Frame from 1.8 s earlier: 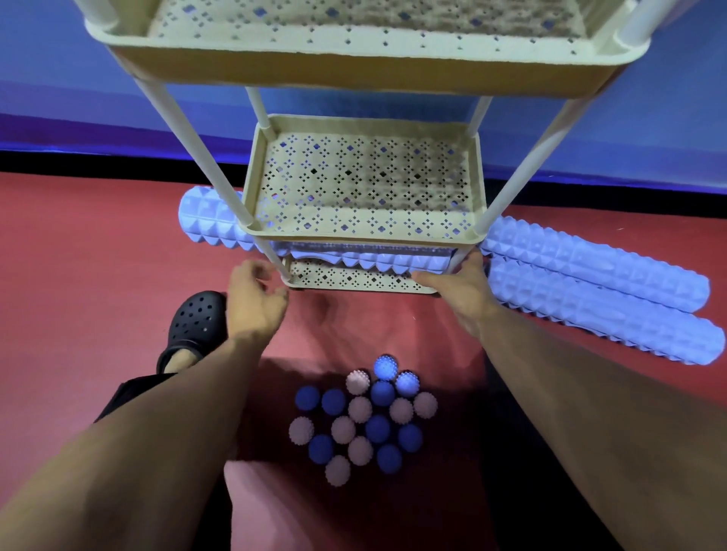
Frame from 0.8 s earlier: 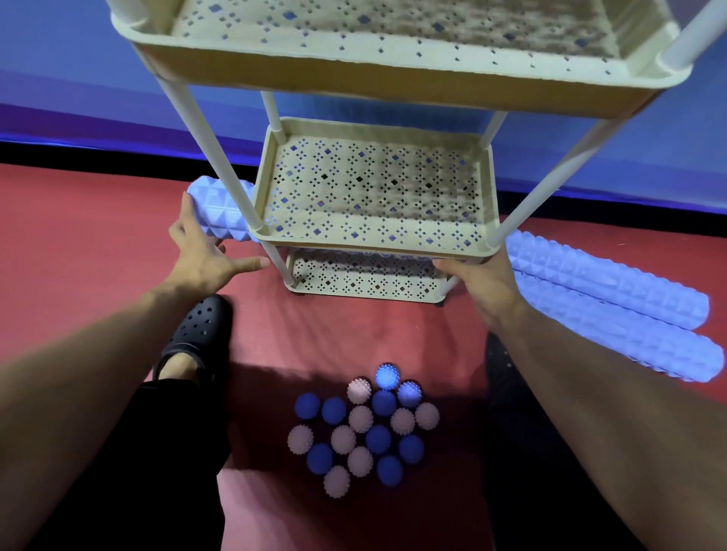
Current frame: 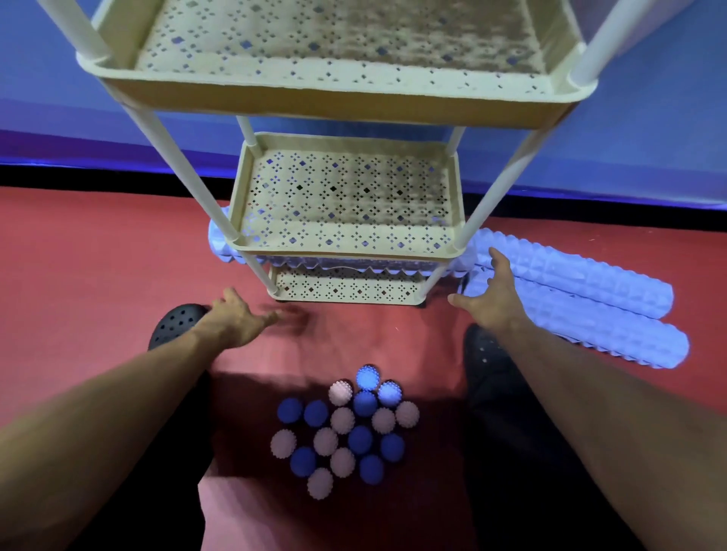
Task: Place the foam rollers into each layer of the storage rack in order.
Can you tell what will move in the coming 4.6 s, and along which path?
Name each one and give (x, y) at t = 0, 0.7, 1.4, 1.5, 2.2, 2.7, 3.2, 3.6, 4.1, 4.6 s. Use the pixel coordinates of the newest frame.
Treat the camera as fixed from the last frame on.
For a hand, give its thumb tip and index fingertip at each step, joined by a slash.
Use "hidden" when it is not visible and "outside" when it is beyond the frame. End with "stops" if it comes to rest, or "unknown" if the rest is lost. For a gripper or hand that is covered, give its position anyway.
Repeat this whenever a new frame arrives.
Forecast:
long blue foam roller: (579, 320) (574, 315) (606, 322) (627, 330) (414, 416) (383, 310) (439, 311) (467, 304) (439, 275) (346, 218)
left hand: (283, 310)/(232, 296) (440, 324)/(425, 321) (447, 320)/(428, 319) (449, 321)/(426, 315) (325, 440)/(288, 296) (332, 362)/(307, 242) (348, 321)/(338, 224) (358, 308)/(367, 213) (394, 263)/(346, 254) (366, 199)/(389, 217)
right hand: (450, 300)/(488, 254) (501, 318)/(522, 275) (520, 331)/(536, 274) (526, 348)/(541, 280) (418, 376)/(493, 272) (487, 288)/(519, 248) (552, 302)/(554, 278) (595, 308)/(600, 279) (542, 281)/(562, 262) (440, 244)/(446, 229)

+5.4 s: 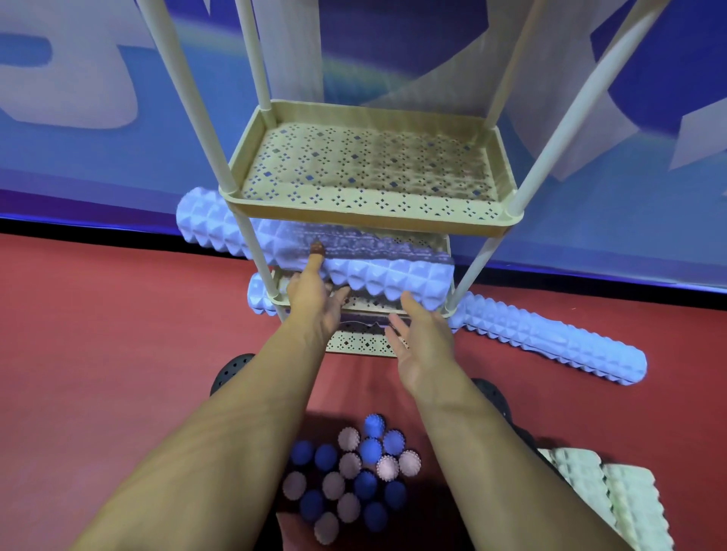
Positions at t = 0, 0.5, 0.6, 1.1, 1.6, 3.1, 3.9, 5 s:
long blue foam roller: (316, 255) (339, 251) (346, 251) (375, 258) (392, 246) stops
long blue foam roller: (545, 336) (545, 336) (545, 336) (545, 336) (545, 336) (632, 415) (438, 357) (465, 352)
left hand: (328, 249)/(333, 257) (358, 247)/(359, 260) (369, 250)/(363, 262) (395, 260)/(371, 280) (485, 361)/(471, 354) (486, 384)/(468, 358) (348, 304)/(357, 308) (401, 285)/(413, 291)
right hand: (401, 295)/(411, 296) (410, 304)/(432, 289) (418, 311)/(434, 293) (443, 355)/(450, 338) (504, 362)/(516, 340) (561, 423)/(577, 366) (380, 374)/(412, 316) (458, 393)/(479, 335)

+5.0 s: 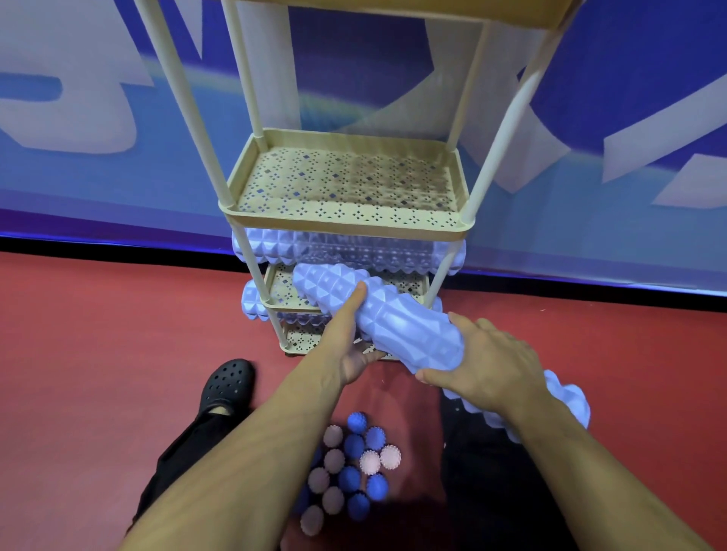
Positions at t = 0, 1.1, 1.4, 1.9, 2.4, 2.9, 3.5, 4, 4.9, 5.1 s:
long blue foam roller: (426, 341) (352, 286) (341, 277) (323, 263) (309, 256) (299, 249) (299, 245) (310, 247) (347, 250) (352, 250)
left hand: (369, 283)/(382, 290) (362, 271)/(367, 284) (353, 264)/(360, 281) (335, 250)/(346, 261) (377, 267)/(365, 269) (367, 258)/(363, 264) (375, 254)/(352, 260) (407, 256)/(373, 265) (182, 218)/(175, 232) (221, 221)/(253, 231)
right hand: (416, 372)/(437, 325) (345, 315)/(386, 264) (353, 305)/(403, 261) (401, 287)/(461, 280) (399, 290)/(437, 278) (394, 287)/(431, 264) (395, 293)/(425, 267) (410, 294)/(435, 268) (428, 285)/(483, 255) (433, 280)/(484, 252)

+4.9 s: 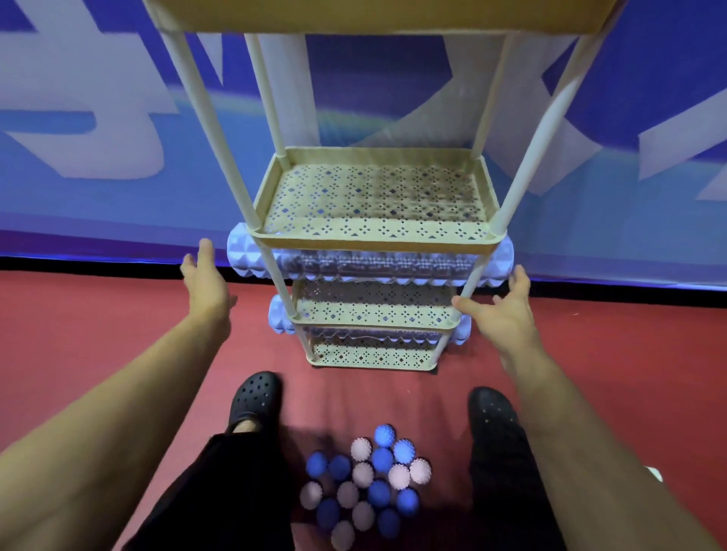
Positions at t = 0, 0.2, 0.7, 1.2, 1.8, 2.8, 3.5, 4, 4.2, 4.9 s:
short white foam roller: (599, 480) (599, 480) (599, 480) (599, 480) (609, 546) (557, 319) (395, 236) (385, 207) (384, 202) (372, 184)
left hand: (208, 241)/(202, 253) (245, 242)/(276, 250) (249, 275)/(258, 283) (514, 395)/(490, 366) (570, 415)/(553, 404) (555, 324)/(538, 338) (285, 225)/(272, 209) (295, 174)/(287, 211) (347, 153)/(351, 183) (332, 183)/(337, 185)
right hand: (454, 298)/(511, 264) (459, 292)/(512, 260) (473, 306)/(517, 273) (579, 394)/(592, 373) (583, 525)/(616, 523) (583, 289)/(613, 286) (391, 199)/(400, 225) (390, 167)/(387, 206) (392, 162)/(386, 199) (385, 204)/(402, 185)

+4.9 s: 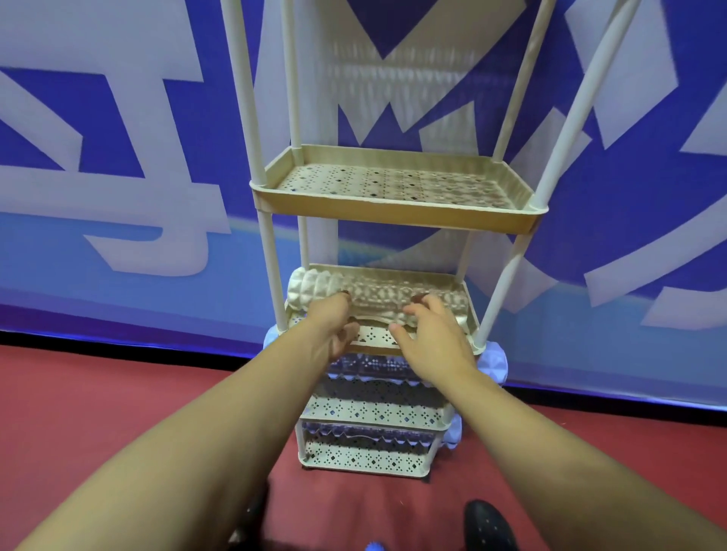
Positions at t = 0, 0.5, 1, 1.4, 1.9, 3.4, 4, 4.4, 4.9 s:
short white foam roller: (377, 298) (381, 278) stops
short white foam roller: hidden hidden hidden outside outside (429, 356) (366, 362) (378, 340) (386, 309)
left hand: (349, 299)/(353, 300) (359, 311)/(349, 290) (482, 428)/(469, 402) (618, 525)/(580, 488) (583, 522)/(563, 494) (382, 497)/(345, 363) (305, 442)/(293, 348) (316, 372)/(305, 311) (304, 369)/(292, 333)
right hand: (391, 320)/(404, 305) (411, 322)/(426, 318) (520, 436)/(521, 405) outside outside (410, 363)/(417, 362) (375, 454)/(393, 343) (388, 386)/(413, 321) (378, 333)/(402, 295)

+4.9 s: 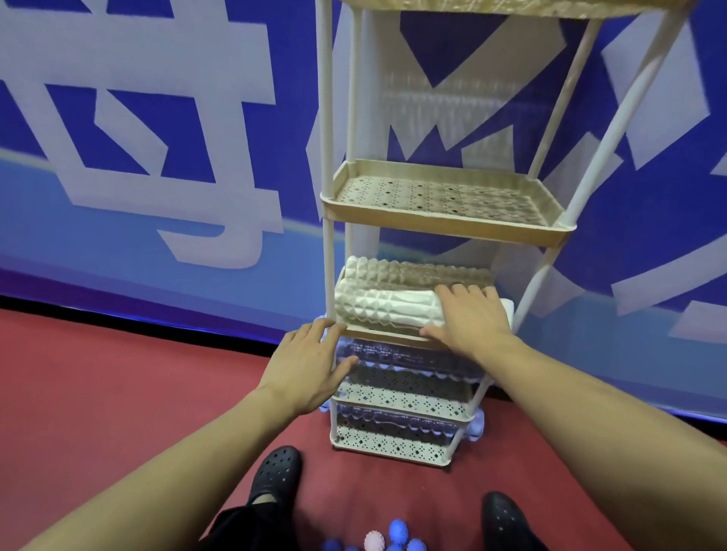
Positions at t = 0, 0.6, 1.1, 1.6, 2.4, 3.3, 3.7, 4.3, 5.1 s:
short white foam roller: outside outside outside outside outside (633, 480) (581, 482) (531, 486) (504, 452)
short white foam roller: outside outside outside outside outside outside outside outside (676, 542)
left hand: (355, 354)/(344, 324) (368, 377)/(353, 351) (409, 478)/(391, 449) (528, 500)/(511, 479) (568, 513)/(551, 497) (622, 493)/(597, 482) (596, 492)/(565, 489) (546, 496)/(515, 490) (514, 474)/(480, 434)
right hand: (418, 328)/(440, 296) (427, 330)/(430, 303) (453, 488)/(453, 466) (600, 548)/(603, 541) outside (624, 472)/(619, 465) (603, 517)/(600, 514) outside (620, 510)/(639, 491)

